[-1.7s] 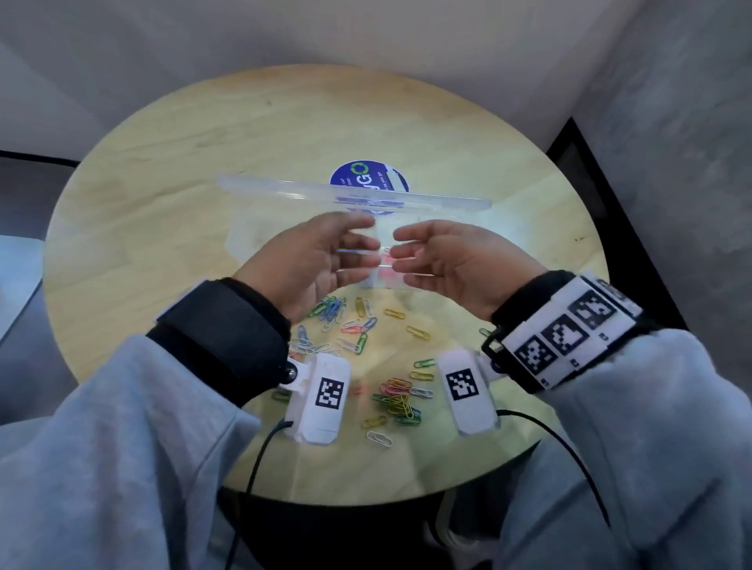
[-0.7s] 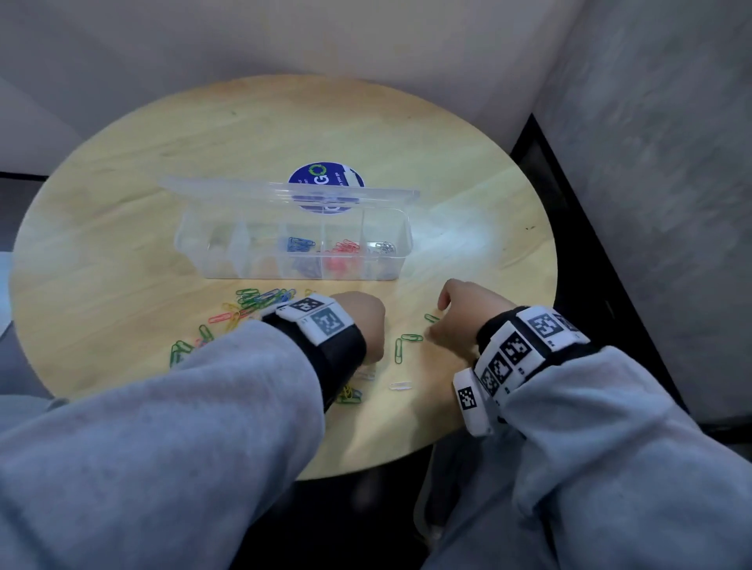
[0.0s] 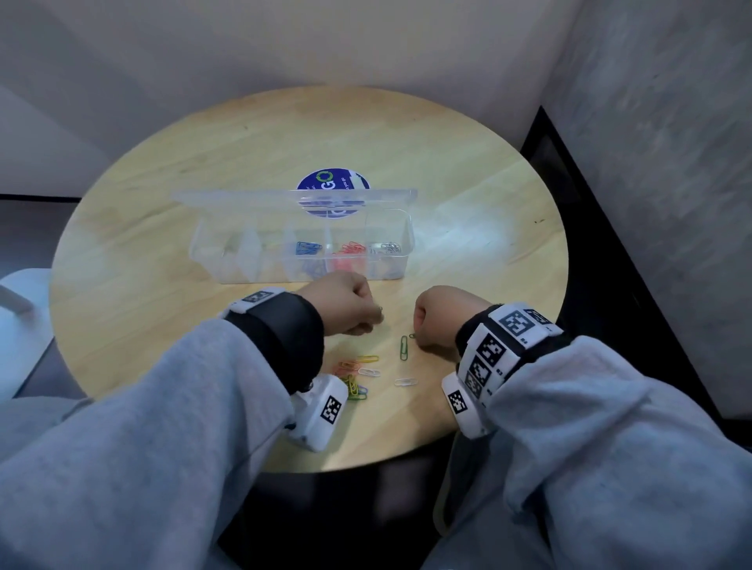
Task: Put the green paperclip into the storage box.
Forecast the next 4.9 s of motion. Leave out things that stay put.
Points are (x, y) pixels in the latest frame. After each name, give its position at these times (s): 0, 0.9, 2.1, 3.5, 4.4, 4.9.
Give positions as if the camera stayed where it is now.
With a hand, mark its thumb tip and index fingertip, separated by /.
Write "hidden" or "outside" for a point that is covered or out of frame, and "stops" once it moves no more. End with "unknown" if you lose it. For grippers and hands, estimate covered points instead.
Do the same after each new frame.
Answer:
bunch of green paperclips: hidden hidden hidden (256, 293) (197, 230) (217, 255)
bunch of green paperclips: hidden hidden hidden (369, 319) (295, 243) hidden
left hand: (381, 316)/(369, 308) (404, 353)/(396, 343) (335, 366)/(328, 363) (280, 282)/(300, 278) (212, 207)/(244, 214) (220, 196)/(259, 202)
right hand: (426, 332)/(425, 333) (437, 315)/(433, 324) (358, 383)/(350, 368) (378, 323)/(355, 324) (300, 251)/(274, 229) (289, 244)/(267, 215)

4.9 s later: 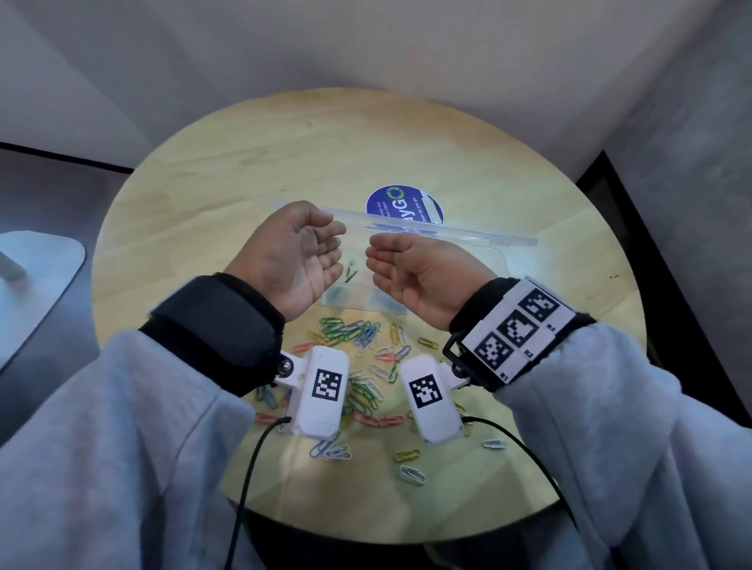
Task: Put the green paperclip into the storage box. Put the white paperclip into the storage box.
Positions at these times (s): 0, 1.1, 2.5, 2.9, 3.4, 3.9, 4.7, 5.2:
bunch of white paperclips: hidden hidden (418, 352) hidden hidden hidden (398, 408) (396, 408)
left hand: (331, 216)/(360, 224) (325, 372)/(346, 362) (336, 367)/(339, 370) (316, 300)/(317, 298) (312, 298)/(344, 303) (309, 337)/(289, 345) (278, 414)/(279, 415) (309, 382)/(300, 381)
right hand: (390, 277)/(364, 239) (373, 397)/(375, 359) (421, 362)/(410, 358) (376, 386)/(365, 366) (372, 382)/(365, 372) (379, 382)/(373, 388) (390, 396)/(371, 399) (330, 468)/(330, 440)

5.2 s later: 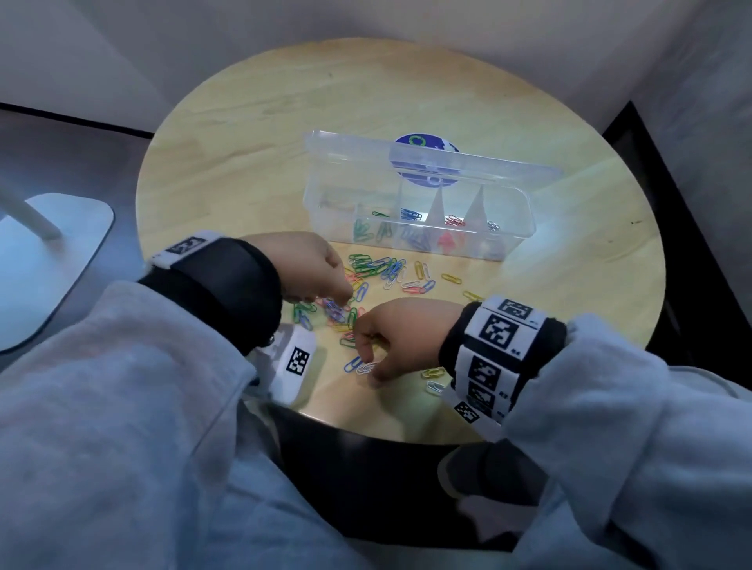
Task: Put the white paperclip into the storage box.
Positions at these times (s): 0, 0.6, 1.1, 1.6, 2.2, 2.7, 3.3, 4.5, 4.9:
bunch of white paperclips: hidden (336, 263) hidden hidden (405, 269) hidden hidden hidden (396, 243)
bunch of white paperclips: (424, 327) (422, 326) (528, 309) hidden hidden hidden (495, 327) (513, 303) (510, 292)
left hand: (344, 302)/(338, 298) (352, 259)/(353, 252) (464, 372)/(476, 359) (447, 380)/(453, 383) (423, 265)/(414, 247) (397, 237)/(397, 241) (387, 279)/(409, 271) (415, 276)/(411, 270) (406, 234)/(410, 229)
right hand: (365, 378)/(364, 356) (415, 334)/(429, 329) (514, 298)/(499, 299) (518, 361)/(518, 344) (492, 349)/(491, 334) (499, 345)/(488, 349) (477, 352)/(470, 340) (497, 287)/(486, 282) (505, 269)/(496, 274)

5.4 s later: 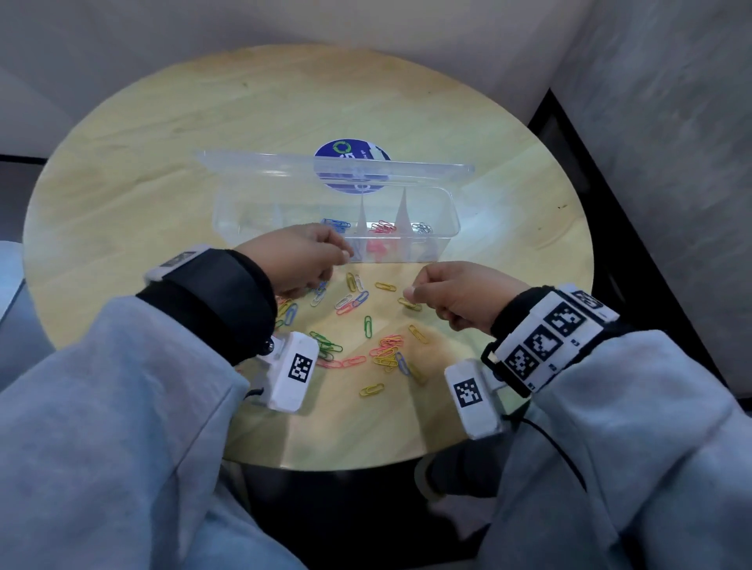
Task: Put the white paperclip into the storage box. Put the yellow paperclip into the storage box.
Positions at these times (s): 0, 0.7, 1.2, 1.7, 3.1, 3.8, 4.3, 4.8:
bunch of white paperclips: hidden hidden hidden hidden (340, 235) (412, 202) (426, 228) (426, 228)
bunch of white paperclips: hidden hidden hidden (439, 302) (466, 229) (425, 228) stops
left hand: (348, 257)/(353, 260) (348, 310)/(342, 306) (342, 317)/(340, 309) (356, 311)/(343, 305) (335, 246)/(368, 210) (427, 186)/(442, 179) (373, 283)/(393, 280) (385, 279)/(392, 266)
right hand: (402, 294)/(420, 299) (375, 296)/(372, 293) (380, 307)/(388, 306) (409, 302)/(417, 287) (482, 243)/(450, 212) (478, 207)/(468, 205) (427, 318)/(415, 292) (421, 328)/(410, 304)

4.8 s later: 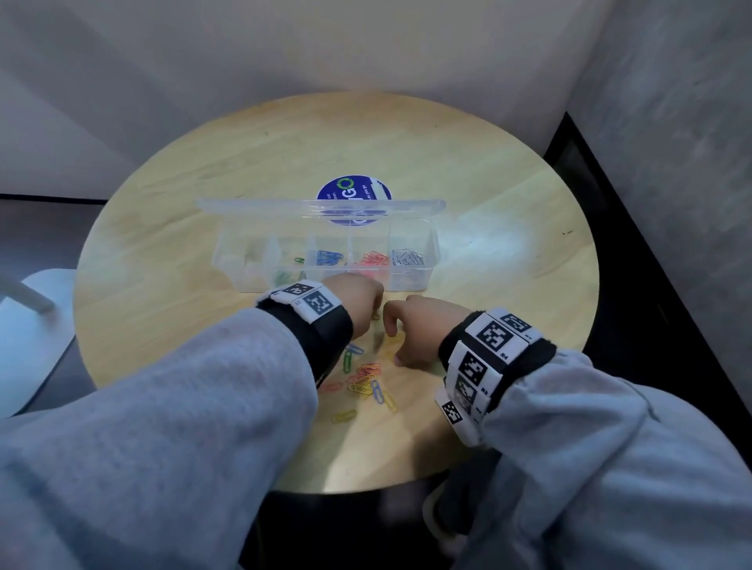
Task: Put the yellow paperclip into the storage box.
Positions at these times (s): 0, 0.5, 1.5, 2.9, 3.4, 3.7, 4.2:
left hand: (366, 308)/(378, 295) (362, 341)/(363, 340) (359, 384)/(362, 381) (352, 378)/(359, 376) (361, 376)/(352, 368) (353, 345)/(334, 336) (346, 336)/(327, 329)
right hand: (399, 357)/(391, 333) (404, 356)/(403, 352) (408, 371)/(401, 366) (408, 370)/(399, 364) (407, 352)/(392, 346) (400, 340)/(390, 342) (389, 380)/(376, 383)

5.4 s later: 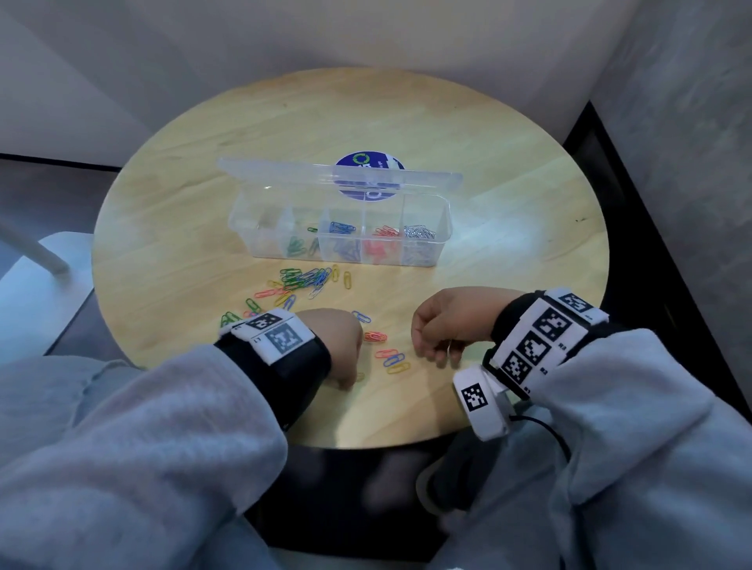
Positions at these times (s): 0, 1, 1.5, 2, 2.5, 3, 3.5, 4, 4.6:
bunch of yellow paperclips: hidden (312, 300) (294, 282) hidden hidden hidden hidden hidden (234, 263)
bunch of yellow paperclips: hidden hidden hidden (440, 275) (439, 285) (433, 290) (435, 283) (432, 290) hidden
left hand: (348, 376)/(346, 366) (330, 294)/(333, 284) (324, 262)/(302, 270) (351, 282)/(345, 277) (351, 291)/(346, 283) (368, 294)/(357, 290) (367, 306)/(341, 294) (357, 302)/(349, 297) (251, 253)/(266, 253)
right hand: (431, 342)/(421, 351) (413, 359)/(401, 357) (408, 363)/(401, 360) (430, 272)/(441, 263) (434, 267)/(427, 266) (411, 270)/(418, 272) (413, 268)/(414, 274) (423, 282)/(419, 270) (341, 286)/(340, 276)

